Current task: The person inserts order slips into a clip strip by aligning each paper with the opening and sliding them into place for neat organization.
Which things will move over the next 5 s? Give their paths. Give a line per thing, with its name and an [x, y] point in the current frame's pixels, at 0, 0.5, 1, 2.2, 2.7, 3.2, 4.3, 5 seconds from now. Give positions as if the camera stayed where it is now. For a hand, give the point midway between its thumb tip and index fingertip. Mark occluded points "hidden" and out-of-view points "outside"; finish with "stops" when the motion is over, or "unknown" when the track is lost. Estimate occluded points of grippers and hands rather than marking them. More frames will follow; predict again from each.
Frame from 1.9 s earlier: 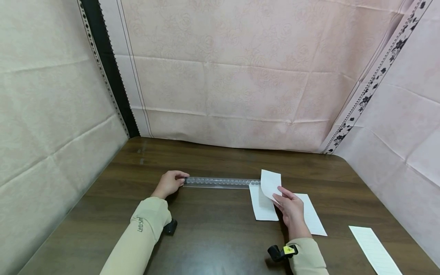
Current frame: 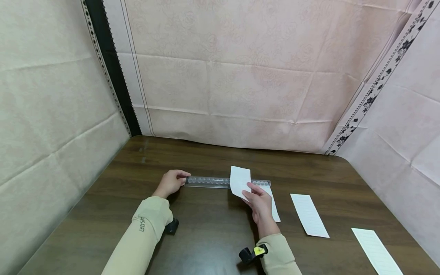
white paper order slip: [240, 183] [232, 183] [224, 186] [210, 191] [205, 194] [200, 196] [196, 196] [195, 195]
right hand: [243, 188] [235, 188] [227, 190] [212, 195] [207, 197] [202, 200] [198, 199] [197, 200]

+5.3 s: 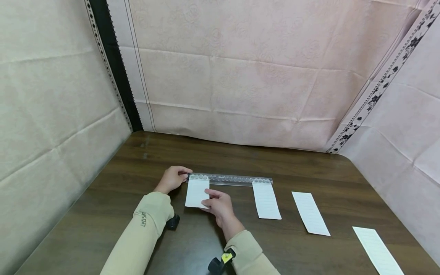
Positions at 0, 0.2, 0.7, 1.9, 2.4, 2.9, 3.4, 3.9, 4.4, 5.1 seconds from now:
white paper order slip: [197, 192] [199, 192] [202, 192] [210, 192] [211, 192] [213, 192] [215, 192] [217, 192] [220, 192] [223, 193]
right hand: [201, 197] [202, 197] [206, 197] [214, 198] [215, 198] [218, 198] [220, 199] [222, 199] [224, 199] [228, 199]

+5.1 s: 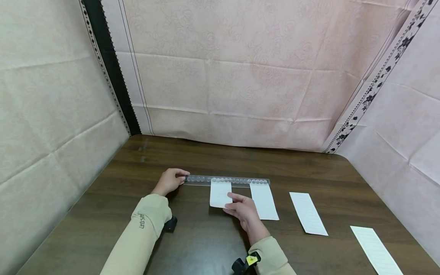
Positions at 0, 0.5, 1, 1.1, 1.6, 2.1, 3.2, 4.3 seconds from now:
white paper order slip: [221, 194] [223, 194] [225, 194] [226, 194] [230, 193] [233, 194] [239, 194] [240, 196]
right hand: [225, 200] [228, 200] [230, 200] [231, 200] [234, 201] [237, 201] [243, 201] [250, 197]

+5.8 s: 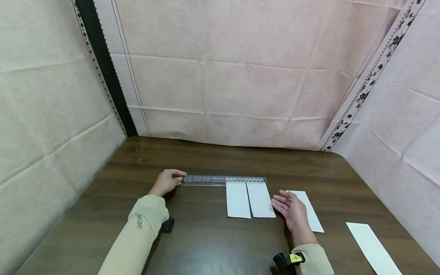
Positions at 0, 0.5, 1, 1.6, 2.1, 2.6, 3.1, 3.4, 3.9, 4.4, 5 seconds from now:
white paper order slip: [308, 210] [308, 210] [308, 210] [304, 210] [306, 211] [303, 206] [296, 201] [291, 197] [283, 195] [276, 194] [269, 194]
right hand: [283, 191] [299, 194] [308, 201] [306, 206] [305, 209] [302, 207] [294, 203] [290, 200] [283, 197] [277, 194] [270, 193]

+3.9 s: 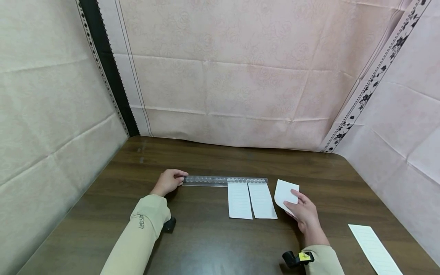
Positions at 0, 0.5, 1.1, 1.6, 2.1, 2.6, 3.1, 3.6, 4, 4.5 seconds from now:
white paper order slip: [286, 196] [279, 195] [272, 195] [267, 196] [262, 196] [257, 195] [251, 194] [246, 194] [239, 195] [232, 194]
right hand: [285, 198] [279, 195] [272, 194] [269, 194] [263, 194] [259, 194] [252, 194] [247, 194] [240, 194] [233, 194]

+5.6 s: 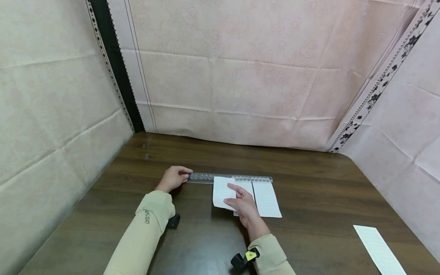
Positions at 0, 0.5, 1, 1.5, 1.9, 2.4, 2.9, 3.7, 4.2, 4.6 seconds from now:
white paper order slip: [224, 193] [220, 193] [217, 194] [213, 194] [209, 195] [206, 195] [202, 195] [198, 192] stops
right hand: [224, 192] [220, 192] [217, 193] [213, 193] [210, 194] [205, 194] [202, 193] [198, 190] stops

